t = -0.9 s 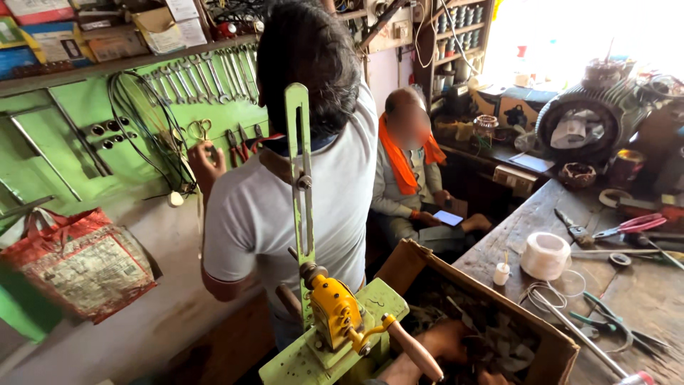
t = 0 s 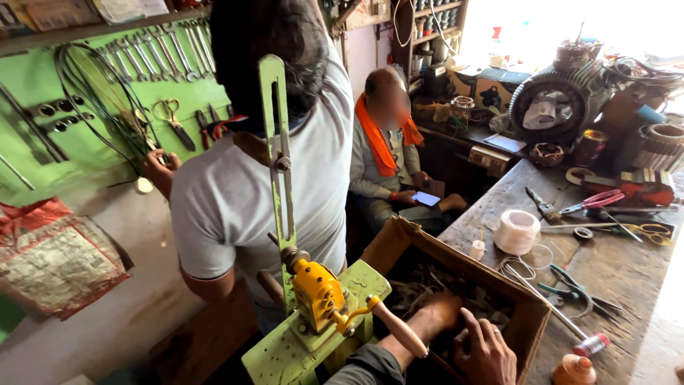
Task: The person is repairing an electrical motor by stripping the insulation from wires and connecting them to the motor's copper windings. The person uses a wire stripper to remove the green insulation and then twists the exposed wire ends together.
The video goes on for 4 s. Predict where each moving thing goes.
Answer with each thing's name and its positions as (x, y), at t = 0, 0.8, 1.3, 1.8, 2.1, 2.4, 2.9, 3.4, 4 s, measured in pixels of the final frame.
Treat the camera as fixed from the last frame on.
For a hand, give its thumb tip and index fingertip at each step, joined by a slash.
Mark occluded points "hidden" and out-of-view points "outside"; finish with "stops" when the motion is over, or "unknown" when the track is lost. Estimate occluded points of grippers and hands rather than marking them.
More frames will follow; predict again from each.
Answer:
thin white insulation sleeve: hidden hidden hidden (408, 295) (407, 287) (404, 287) (450, 301) (465, 260) (467, 268)
left hand: (464, 326)/(458, 316) (490, 293)/(466, 286) (486, 298)/(476, 296) (499, 290)/(486, 287) (479, 305)/(466, 300) (479, 293)/(477, 289) (454, 330)/(446, 329) outside outside
right hand: (465, 333)/(465, 306) (464, 342)/(460, 337) (467, 337)/(466, 337) (464, 326)/(459, 322) (472, 321)/(468, 319) (470, 329)/(473, 325) (465, 346)/(469, 341) (459, 341)/(464, 331) (462, 361)/(470, 350)

